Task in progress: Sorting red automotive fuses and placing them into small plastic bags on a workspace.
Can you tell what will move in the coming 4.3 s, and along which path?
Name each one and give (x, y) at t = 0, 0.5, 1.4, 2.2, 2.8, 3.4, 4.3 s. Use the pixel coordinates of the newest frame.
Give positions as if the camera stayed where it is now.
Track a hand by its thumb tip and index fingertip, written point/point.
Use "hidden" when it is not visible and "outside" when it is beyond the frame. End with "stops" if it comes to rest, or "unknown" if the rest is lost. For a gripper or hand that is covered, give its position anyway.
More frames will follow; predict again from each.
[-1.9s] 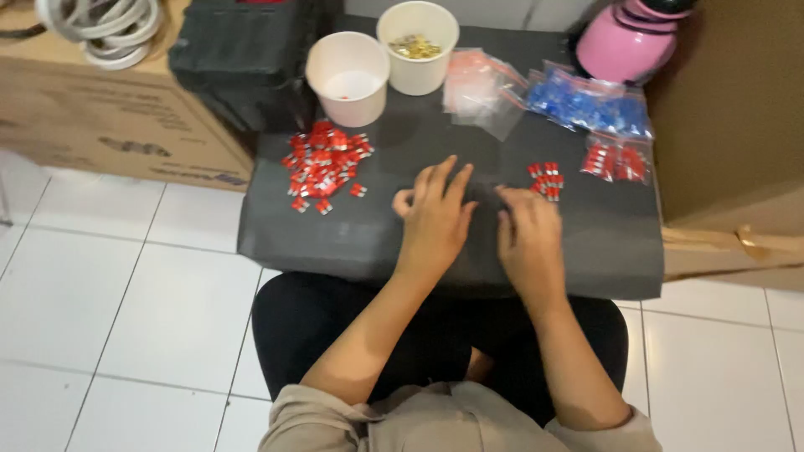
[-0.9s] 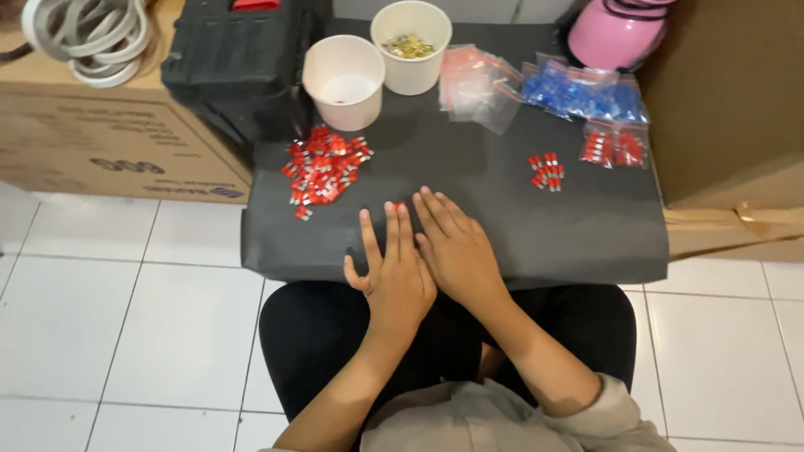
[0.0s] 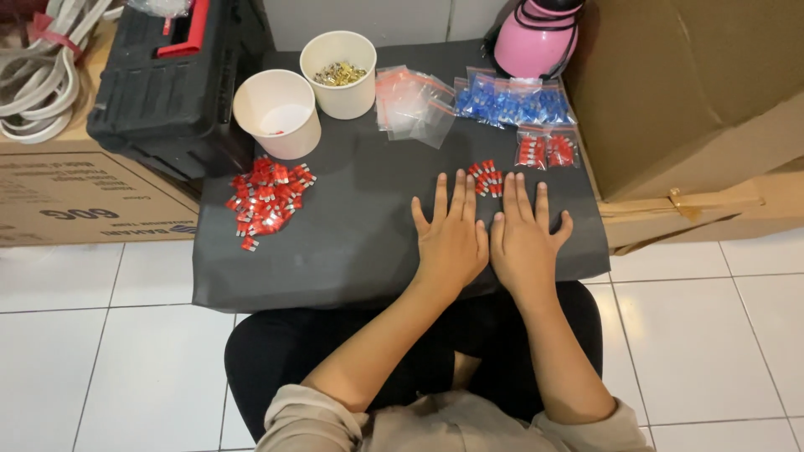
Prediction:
red blade fuse: hidden hidden (295, 213) (518, 213) hidden hidden hidden
left hand: (480, 226)/(469, 179) (467, 242)/(443, 189) (295, 275)/(261, 246) (460, 252)/(430, 204) (490, 230)/(468, 183) (483, 226)/(471, 174) (366, 78)/(369, 19)
right hand: (501, 219)/(510, 177) (479, 224)/(499, 177) (301, 255)/(299, 212) (505, 253)/(523, 214) (498, 213)/(502, 176) (489, 209)/(497, 173) (464, 103)/(472, 48)

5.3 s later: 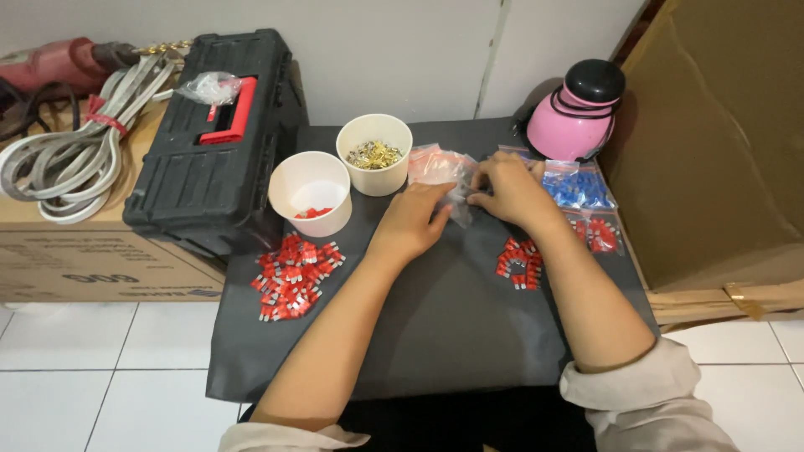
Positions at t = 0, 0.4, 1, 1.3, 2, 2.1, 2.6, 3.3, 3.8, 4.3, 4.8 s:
small clear zip bag: (460, 201) (452, 190) (450, 188) (442, 185) stops
left hand: (449, 209)/(454, 186) (446, 186)/(446, 189) (456, 208)/(459, 164) (450, 197)/(448, 156) (442, 203)/(448, 162) (441, 202)/(440, 160) (446, 199)/(440, 151) (452, 195)/(446, 155) (452, 197)/(447, 157) (451, 195)/(444, 156) (444, 204)/(446, 169)
right hand: (471, 203)/(478, 190) (460, 188)/(454, 183) (452, 193)/(453, 183) (447, 191)/(453, 177) (443, 194)/(444, 183) (444, 195)/(446, 179) (443, 179)/(438, 166) (440, 190)/(449, 170) (440, 189)/(452, 169) (445, 178)/(444, 168) (442, 192)/(437, 183)

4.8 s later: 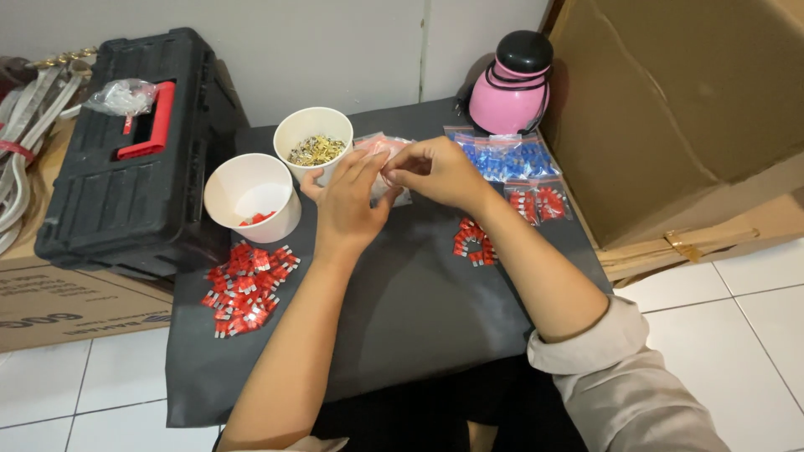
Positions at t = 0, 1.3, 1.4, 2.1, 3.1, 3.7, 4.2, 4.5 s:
red blade fuse: hidden (465, 222) (465, 222) (458, 220) (398, 165) hidden hidden hidden
left hand: (392, 191)/(387, 155) (402, 179)/(388, 147) (405, 180)/(392, 148) (410, 183)/(392, 147) (411, 187)/(398, 158) stops
right hand: (387, 179)/(380, 170) (465, 216)/(459, 203) (465, 223)/(457, 208) (454, 215)/(452, 207) (403, 161)/(405, 163) (416, 153)/(405, 135) (466, 240)/(455, 222) (463, 241)/(455, 227)

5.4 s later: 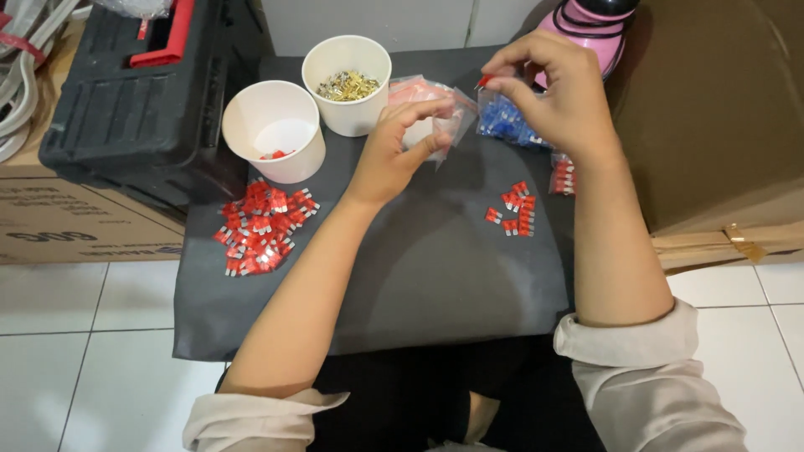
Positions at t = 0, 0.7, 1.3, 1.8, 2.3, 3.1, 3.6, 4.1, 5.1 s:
small clear zip bag: (443, 128) (448, 140) (441, 129) (434, 119) (431, 128) (439, 142) (441, 146) (440, 128) (428, 126)
red blade fuse: (494, 216) (494, 216) (494, 216) (479, 207) (476, 196) (441, 125) (441, 136) hidden hidden
left hand: (449, 136)/(451, 104) (453, 151)/(457, 118) (455, 141)/(457, 99) (403, 113)/(424, 71) (437, 136)/(447, 112) (445, 145)/(456, 120) (449, 149)/(461, 127) (417, 125)/(438, 79) (432, 126)/(434, 92)
right hand: (489, 81)/(488, 72) (458, 120)/(457, 117) (490, 201)/(483, 176) (480, 205)/(474, 205) (475, 191)/(474, 191) (448, 120)/(447, 112) (456, 119)/(438, 103) (502, 72)/(490, 23) (511, 201)/(511, 191)

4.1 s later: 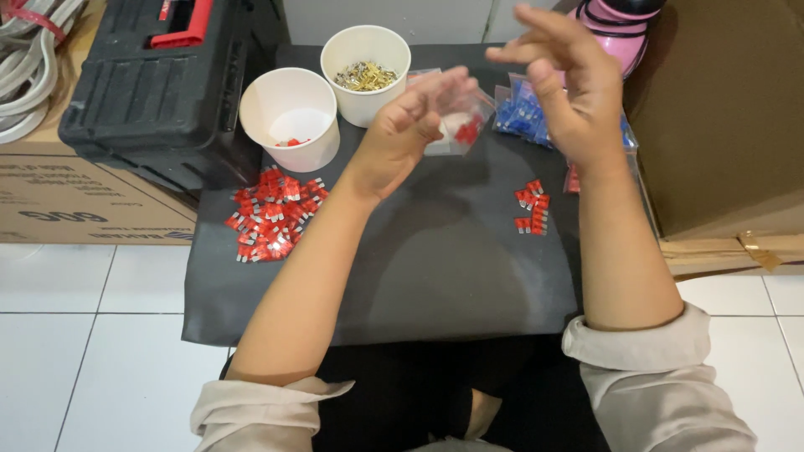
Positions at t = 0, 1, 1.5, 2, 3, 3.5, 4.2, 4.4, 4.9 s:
red blade fuse: hidden (519, 193) (468, 106) hidden hidden hidden hidden hidden hidden
red blade fuse: hidden hidden (519, 193) (519, 193) (481, 161) (465, 110) hidden hidden hidden
left hand: (440, 116)/(461, 72) (453, 118)/(456, 85) (467, 133)/(470, 104) (468, 132)/(468, 95) (468, 124)/(463, 87) (466, 132)/(468, 98) (466, 141)/(464, 103) (472, 145)/(475, 106) (469, 140)/(478, 110)
right hand: (532, 65)/(521, 14) (527, 199)/(526, 189) (477, 98)/(478, 96) (476, 101)/(464, 98) (481, 171)/(485, 158) (468, 107)/(469, 104) (515, 152)/(517, 148) (534, 169)/(529, 164) (525, 203)/(523, 186)

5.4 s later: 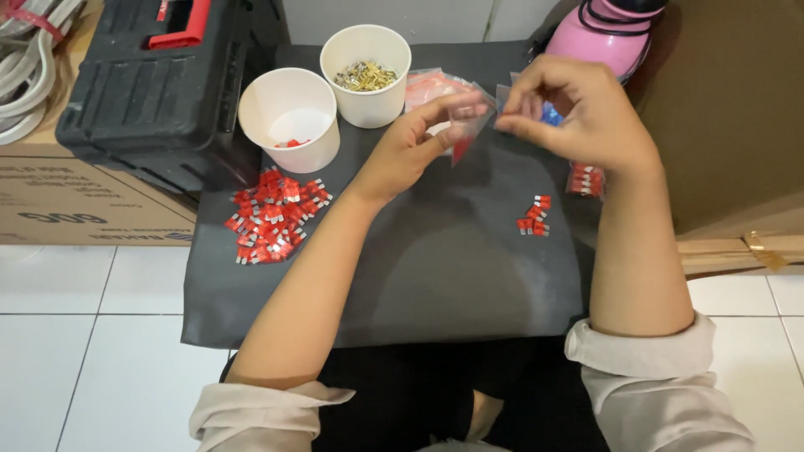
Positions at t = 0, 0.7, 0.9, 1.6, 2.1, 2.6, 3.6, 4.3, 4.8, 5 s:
red blade fuse: (499, 121) (476, 107) hidden hidden hidden hidden hidden hidden hidden hidden
red blade fuse: (543, 201) (543, 201) (543, 201) (522, 187) (480, 111) hidden hidden hidden hidden hidden
red blade fuse: (535, 213) (535, 213) (535, 213) (535, 213) (535, 213) (535, 213) (532, 217) (481, 91) hidden hidden
left hand: (465, 128)/(481, 105) (469, 137)/(481, 111) (466, 133)/(478, 100) (468, 133)/(456, 69) (473, 146)/(473, 113) (476, 141)/(473, 101) (466, 128)/(463, 94) (467, 134)/(474, 94) (469, 132)/(471, 102) (464, 123)/(468, 92)
right hand: (496, 125)/(512, 111) (488, 99)/(487, 97) (534, 178)/(531, 182) (530, 202)/(527, 181) (493, 122)/(491, 106) (485, 105)/(467, 108) (530, 224)/(535, 200) (488, 90)/(493, 83) (478, 96)/(466, 98) (503, 138)/(497, 126)

